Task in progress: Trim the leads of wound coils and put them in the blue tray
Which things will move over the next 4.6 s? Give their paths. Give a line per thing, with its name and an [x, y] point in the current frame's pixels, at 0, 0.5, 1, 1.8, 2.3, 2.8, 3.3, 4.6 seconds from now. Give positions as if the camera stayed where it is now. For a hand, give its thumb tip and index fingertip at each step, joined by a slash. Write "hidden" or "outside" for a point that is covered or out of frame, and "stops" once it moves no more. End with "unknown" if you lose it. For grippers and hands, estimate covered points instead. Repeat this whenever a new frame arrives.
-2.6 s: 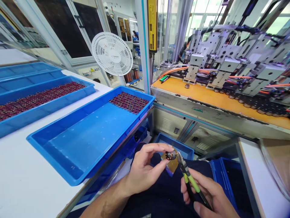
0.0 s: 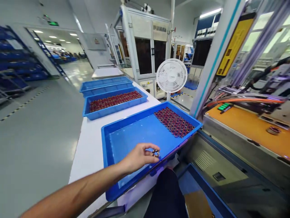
copper-wound coil: [156, 154] [177, 139] [175, 133] hidden hidden hidden hidden hidden
copper-wound coil: [273, 131] [273, 131] [273, 131] outside outside hidden outside hidden
left hand: [160, 160]/[160, 151] [176, 143]/[179, 139] [179, 134]/[182, 129] outside/[281, 119] outside unknown

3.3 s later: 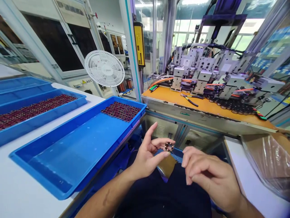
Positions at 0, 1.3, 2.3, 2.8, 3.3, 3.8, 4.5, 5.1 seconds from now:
copper-wound coil: [169, 147] [174, 164] [176, 168] [180, 180] [175, 172] [174, 174] stops
left hand: [169, 154]/[157, 123] [176, 171]/[171, 141] [178, 177]/[179, 162] [182, 187]/[183, 175] [176, 180]/[178, 164] [175, 185]/[178, 167] [175, 189]/[178, 167] [171, 184]/[178, 168]
right hand: [189, 174]/[190, 182] [180, 162]/[181, 166] [185, 163]/[187, 171] [181, 170]/[178, 160] [182, 159]/[187, 167] [179, 169]/[181, 176] [179, 172]/[182, 180] [182, 176]/[178, 173]

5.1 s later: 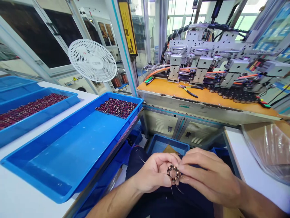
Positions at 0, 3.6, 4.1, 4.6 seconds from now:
copper-wound coil: [174, 174] [171, 165] [175, 173] [177, 158]
left hand: [172, 187]/[178, 167] [168, 171]/[171, 163] [159, 150]/[178, 163] [177, 165]/[177, 154]
right hand: [183, 177]/[178, 173] [181, 167]/[178, 170] [187, 168]/[179, 171] [190, 162]/[187, 166]

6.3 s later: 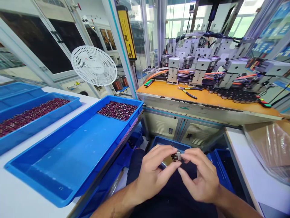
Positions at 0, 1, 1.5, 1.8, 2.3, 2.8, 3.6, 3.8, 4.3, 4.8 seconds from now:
green and black cutting pliers: [187, 91] [187, 91] [187, 91] [186, 91] [186, 143] [179, 173] [177, 167] [179, 164] [183, 173] [181, 174]
copper-wound coil: [176, 157] [173, 155] [147, 138] [137, 138] [152, 147] [159, 153] [158, 151] [158, 151] [159, 152] [158, 155]
left hand: [180, 163]/[182, 153] [172, 164]/[177, 158] [147, 143]/[149, 139] [138, 143]/[138, 138] [153, 154]/[155, 150] [160, 160]/[163, 155] [159, 158]/[162, 153] [158, 157]/[160, 155] [157, 159]/[149, 149] [156, 163]/[149, 150]
right hand: [182, 165]/[181, 156] [179, 151]/[182, 166] [176, 93]/[181, 88] [180, 94]/[187, 95] [187, 151]/[181, 136] [182, 188]/[174, 163] [176, 175]/[167, 156] [177, 174]/[171, 155] [190, 193]/[179, 165] [184, 191]/[174, 163]

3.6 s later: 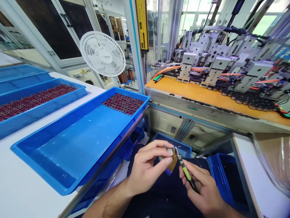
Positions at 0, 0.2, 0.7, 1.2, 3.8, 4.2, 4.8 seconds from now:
green and black cutting pliers: [185, 171] [187, 167] [192, 178] [189, 179] [181, 87] stops
copper-wound coil: [170, 153] [170, 153] [170, 155] [169, 157] [130, 116] hidden hidden
left hand: [170, 160]/[176, 157] [169, 160]/[173, 158] [167, 161]/[162, 150] [165, 164]/[163, 152] [130, 119]/[132, 114] unknown
right hand: [184, 179]/[177, 159] [186, 179]/[181, 158] [199, 201]/[193, 172] [194, 199]/[187, 169] unknown

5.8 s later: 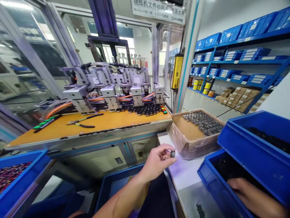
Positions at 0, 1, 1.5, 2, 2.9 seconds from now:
bare metal stator core: [173, 154] [176, 195] [173, 195] [173, 193] [174, 199]
black plastic end cap: hidden [180, 197] [176, 197] [176, 195] [177, 202]
left hand: [177, 159]/[176, 153] [181, 212]/[179, 187] [178, 212]/[175, 186] [178, 211]/[176, 186] outside/[177, 191]
right hand: [226, 193]/[231, 201] [183, 207]/[179, 204] [180, 203]/[177, 191] [181, 202]/[175, 191] [181, 206]/[176, 195]

